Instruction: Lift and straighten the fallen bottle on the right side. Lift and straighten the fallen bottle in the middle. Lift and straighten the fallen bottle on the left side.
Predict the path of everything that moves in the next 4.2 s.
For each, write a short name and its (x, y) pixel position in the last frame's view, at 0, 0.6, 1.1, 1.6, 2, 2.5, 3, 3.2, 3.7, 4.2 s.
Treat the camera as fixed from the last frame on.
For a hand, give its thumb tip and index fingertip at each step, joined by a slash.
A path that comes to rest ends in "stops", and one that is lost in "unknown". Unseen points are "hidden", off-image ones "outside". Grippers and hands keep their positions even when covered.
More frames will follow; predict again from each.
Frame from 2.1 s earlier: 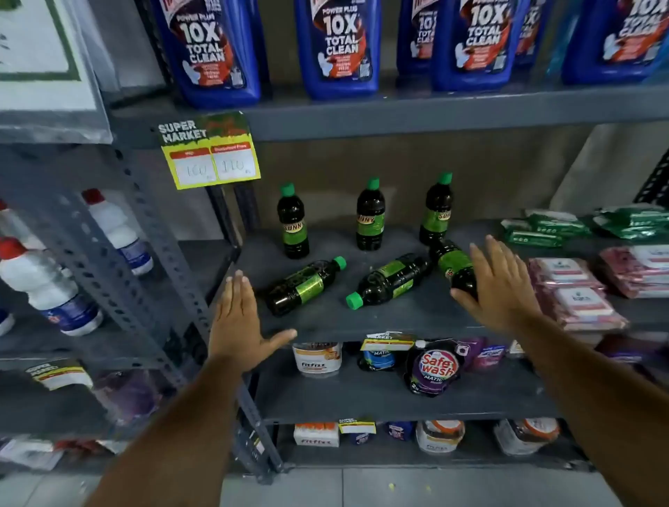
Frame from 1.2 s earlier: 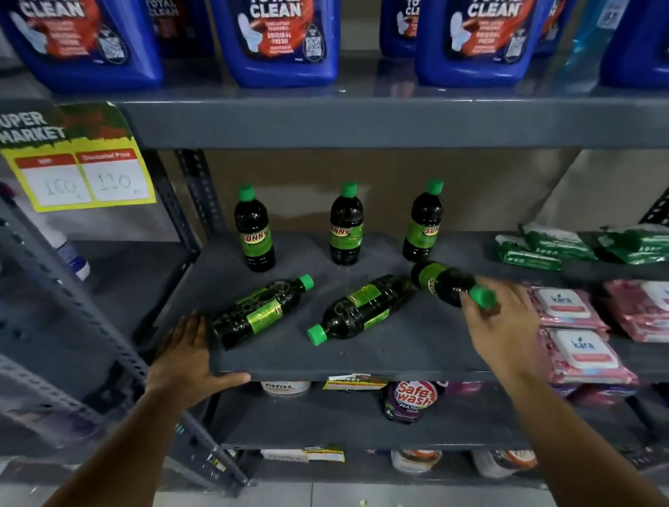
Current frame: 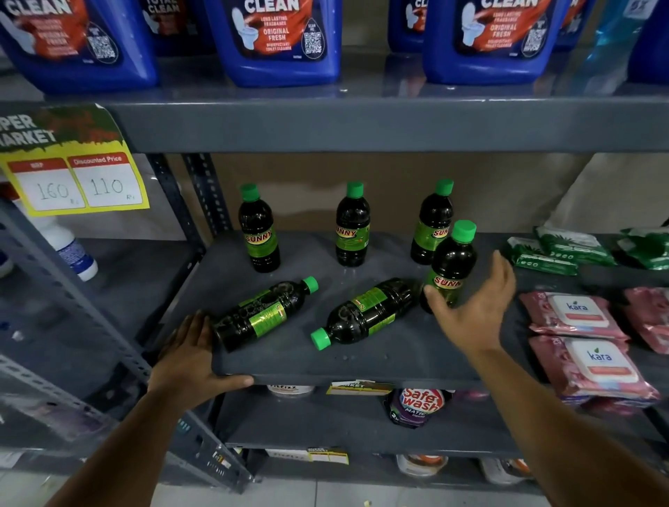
dark Sunny bottle with green cap: (368, 312) (360, 301) (366, 270) (363, 269) (358, 269) stops
dark Sunny bottle with green cap: (263, 314) (263, 314) (263, 314) (263, 314) (263, 314) (263, 314) (259, 307) (248, 278) (253, 279) (251, 282)
left hand: (252, 374)/(206, 309) (251, 384)/(204, 308) (252, 381)/(204, 307) (252, 382)/(204, 308) (251, 383)/(205, 308) (248, 387)/(207, 304) stops
right hand: (427, 286)/(484, 255) (371, 316)/(350, 274) (342, 301)/(371, 261) (345, 297)/(377, 267) (341, 301)/(366, 279) (272, 313)/(311, 299) (253, 284)/(273, 283) (238, 279)/(263, 248) (253, 313)/(262, 258) (241, 326)/(264, 276)

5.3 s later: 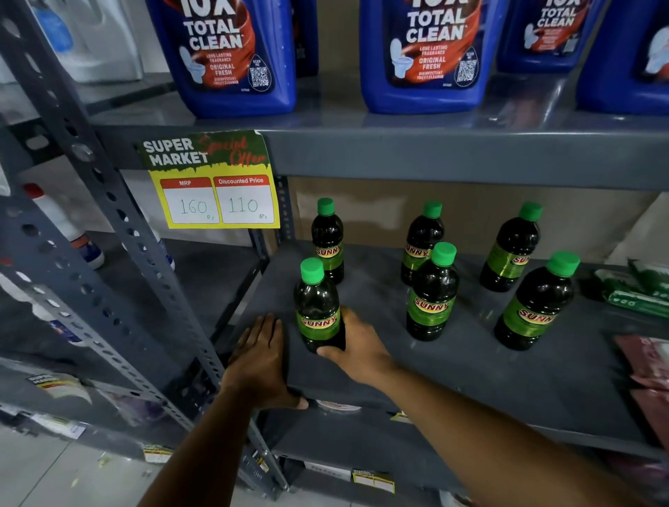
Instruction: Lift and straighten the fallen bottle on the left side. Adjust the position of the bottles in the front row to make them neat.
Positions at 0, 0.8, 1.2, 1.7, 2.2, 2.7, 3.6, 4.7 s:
dark Sunny bottle with green cap: (536, 303) (536, 303) (536, 303) (536, 303) (536, 303) (552, 351) (551, 353) (551, 360)
dark Sunny bottle with green cap: (432, 294) (432, 294) (429, 302) (426, 344) (424, 343) stops
dark Sunny bottle with green cap: (318, 308) (301, 337) stops
left hand: (311, 400)/(277, 313) (316, 401)/(280, 310) (321, 405)/(280, 311) (315, 403)/(285, 313) (315, 404)/(287, 318) (313, 406)/(287, 319) (313, 407)/(285, 314) (318, 416)/(250, 317)
right hand: (319, 348)/(330, 309) (402, 343)/(442, 315) (415, 338)/(432, 309) (419, 389)/(422, 341) (506, 328)/(542, 307) (517, 382)/(547, 356) (512, 382)/(552, 357) (401, 393)/(438, 344)

